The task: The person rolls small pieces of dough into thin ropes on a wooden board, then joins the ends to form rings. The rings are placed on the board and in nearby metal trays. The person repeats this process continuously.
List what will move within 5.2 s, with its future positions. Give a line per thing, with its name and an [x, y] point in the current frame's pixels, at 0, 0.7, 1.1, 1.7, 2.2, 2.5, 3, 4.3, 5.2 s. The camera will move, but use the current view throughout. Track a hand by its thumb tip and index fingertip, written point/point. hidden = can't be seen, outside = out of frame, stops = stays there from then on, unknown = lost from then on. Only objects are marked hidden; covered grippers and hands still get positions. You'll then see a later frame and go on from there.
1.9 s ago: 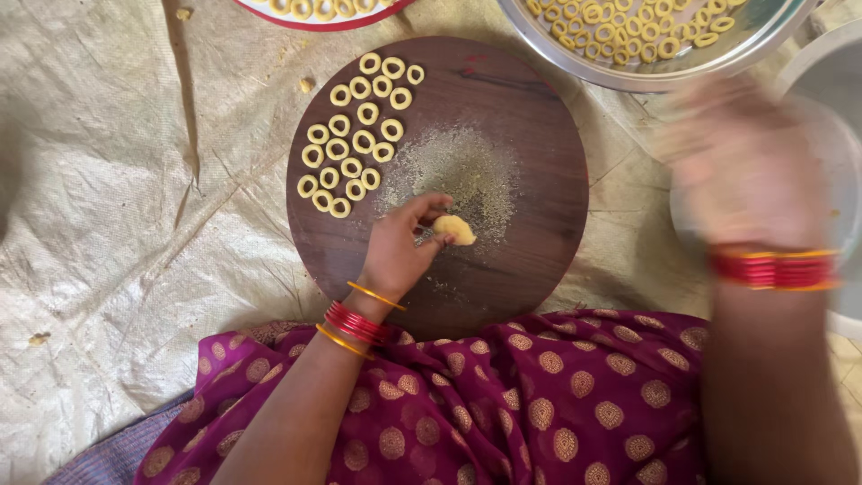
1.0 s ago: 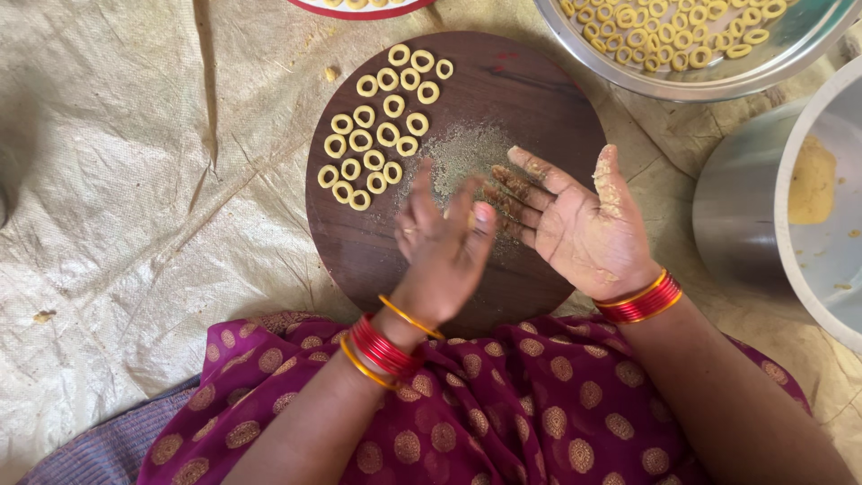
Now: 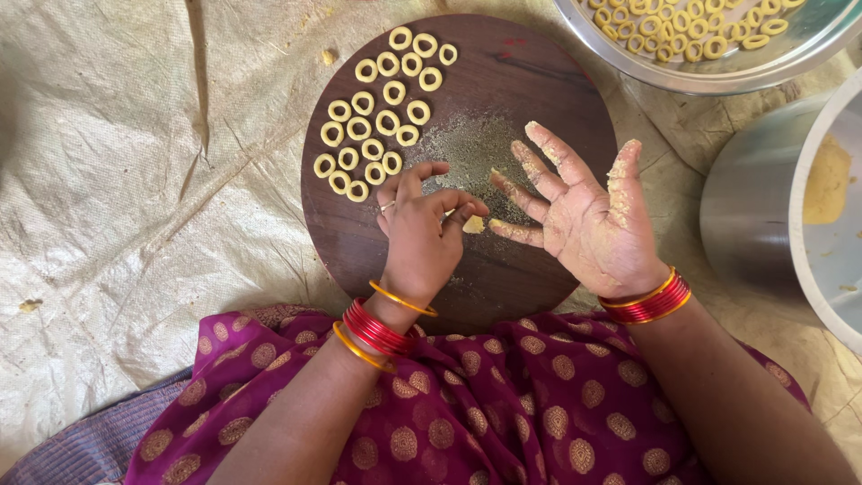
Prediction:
piece of yellow dough: [471, 222] [471, 222] [471, 222] [471, 222] [471, 222] [471, 222] [471, 222] hidden [455, 240]
left hand: [473, 211]/[482, 212] [494, 233]/[499, 224] [478, 212]/[484, 210] [260, 137]/[270, 133] [480, 203]/[473, 189] [408, 165]/[406, 167] [302, 201]/[277, 199] [336, 228]/[306, 196] [311, 168]/[320, 192]
right hand: [643, 143]/[529, 126] [642, 139]/[528, 130] [645, 138]/[528, 126] [644, 139]/[527, 124] [643, 148]/[526, 126] [646, 136]/[523, 128] [455, 223]/[464, 153] [405, 286]/[437, 197] [397, 247]/[425, 167]

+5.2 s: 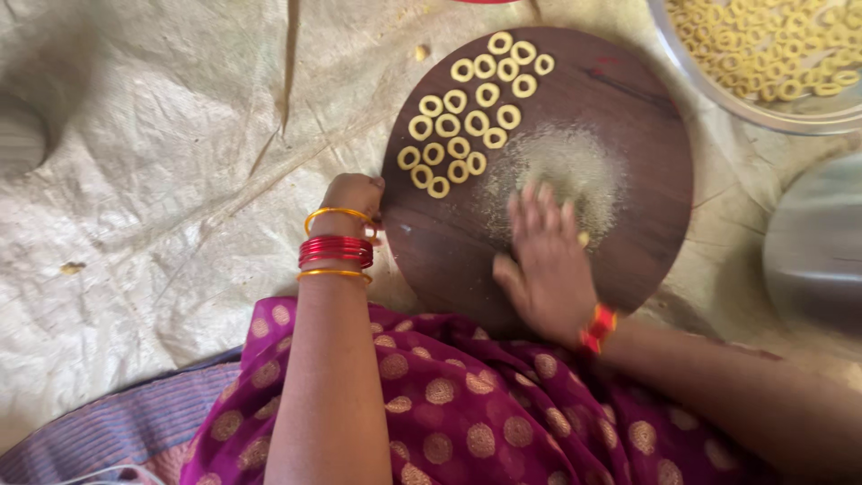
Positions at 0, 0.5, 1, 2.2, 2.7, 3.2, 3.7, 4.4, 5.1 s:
piece of yellow dough: [560, 240] [551, 260] [562, 241] [570, 157] [575, 228] [588, 250] [578, 169] [582, 201] [583, 217]
left hand: [382, 178]/[384, 202] [386, 185]/[391, 198] [384, 200]/[385, 198] [381, 159]/[381, 180] [383, 154]/[382, 175] [383, 156]/[383, 177] [385, 157]/[385, 178] [386, 153]/[387, 175] [394, 155]/[394, 178]
right hand: [488, 247]/[517, 177] [474, 316]/[507, 227] [496, 272]/[532, 190] [541, 149]/[582, 61] [571, 238]/[588, 169] [601, 306]/[591, 220] [516, 114]/[551, 45] [490, 208]/[507, 128] [472, 235]/[483, 158]

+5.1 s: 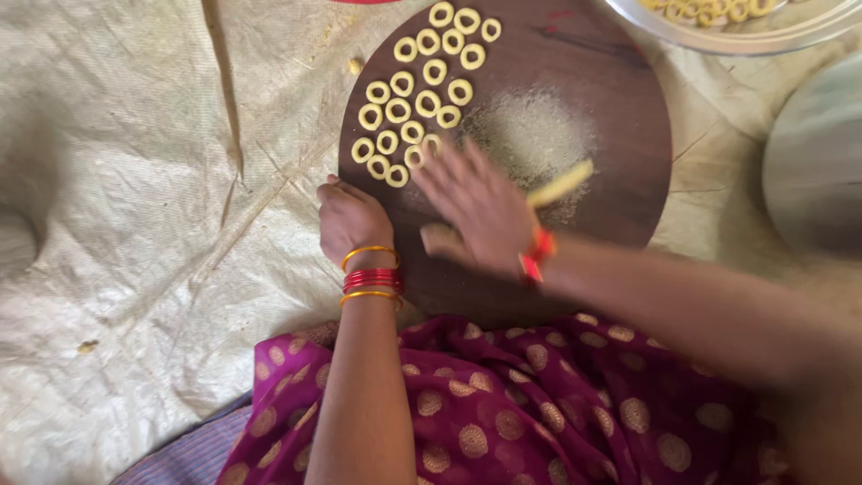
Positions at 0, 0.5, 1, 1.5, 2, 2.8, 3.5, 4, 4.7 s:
piece of yellow dough: [528, 203] [518, 185] [532, 249] [542, 272] [532, 186] [565, 229] [548, 220] [535, 177] [541, 180]
right hand: [419, 243]/[417, 162] [394, 195]/[413, 108] [503, 242]/[499, 175] [520, 293]/[514, 223] [541, 179]/[542, 114] [602, 260]/[592, 186] [520, 265]/[511, 192] [474, 193]/[465, 110] [444, 210]/[444, 136]

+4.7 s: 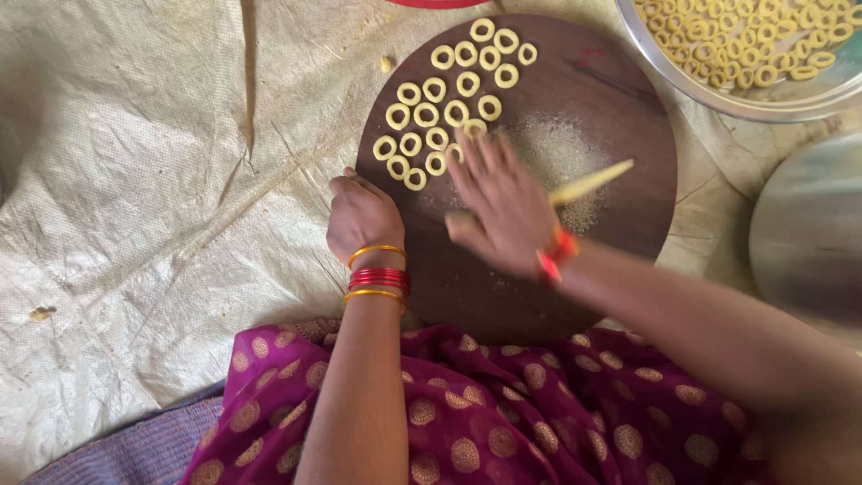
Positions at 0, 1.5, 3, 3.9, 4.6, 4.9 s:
piece of yellow dough: [545, 201] [557, 268] [565, 283] [548, 204] [543, 212] [550, 211]
right hand: [448, 218]/[456, 145] [473, 346]/[460, 270] [609, 281]/[603, 223] [563, 136]/[557, 81] [653, 189]/[644, 161] [669, 184]/[650, 167]

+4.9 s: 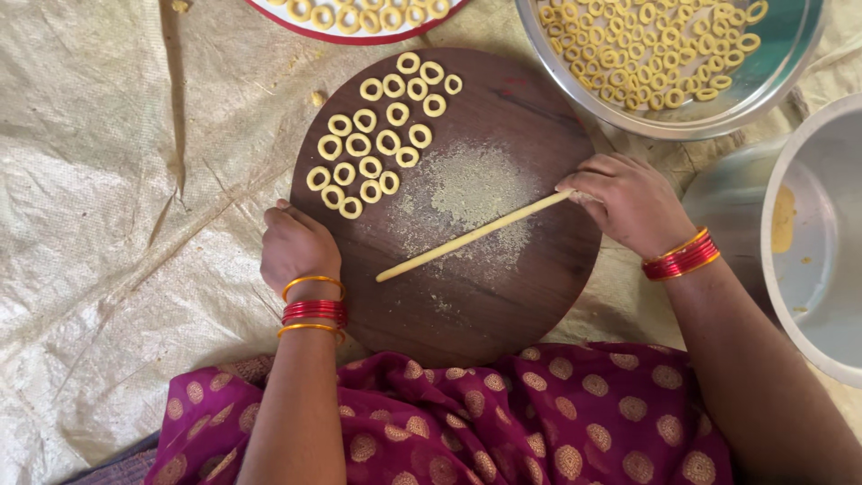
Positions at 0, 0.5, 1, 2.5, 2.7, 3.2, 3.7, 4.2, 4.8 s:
piece of yellow dough: [480, 233] [481, 235] [491, 262] [484, 246] [492, 268] [486, 232] [498, 270] [500, 281] [491, 242]
left hand: [285, 200]/[290, 221] [291, 201]/[297, 222] [288, 202]/[299, 218] [296, 196]/[312, 223] stops
right hand: [583, 202]/[565, 188] [471, 249]/[478, 186] [378, 355]/[373, 273] [388, 235]/[394, 167] [401, 306]/[390, 230] [381, 237]/[382, 164] [475, 299]/[471, 238] [506, 309]/[502, 245] [517, 235]/[524, 162]

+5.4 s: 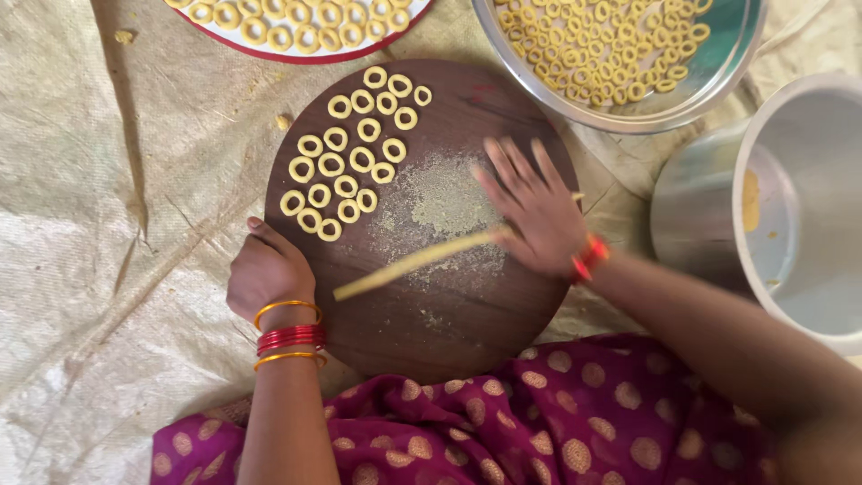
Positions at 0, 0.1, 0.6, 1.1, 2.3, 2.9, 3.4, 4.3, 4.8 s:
piece of yellow dough: [459, 245] [474, 279] [447, 224] [455, 241] [482, 266] [489, 260] [469, 234] [499, 298] [471, 257]
left hand: [253, 217]/[278, 254] [255, 219]/[280, 257] [253, 218]/[278, 253] [253, 215]/[281, 252] [260, 214]/[280, 245] [281, 216]/[296, 231] [279, 215]/[293, 230] [296, 220]/[308, 235] [296, 219]/[303, 228]
right hand: [488, 228]/[478, 159] [520, 265]/[505, 210] [474, 156]/[459, 103] [478, 166]/[462, 112] [476, 290]/[453, 227] [396, 335]/[380, 250] [342, 279]/[329, 198] [379, 423]/[352, 349] [328, 389]/[298, 317]

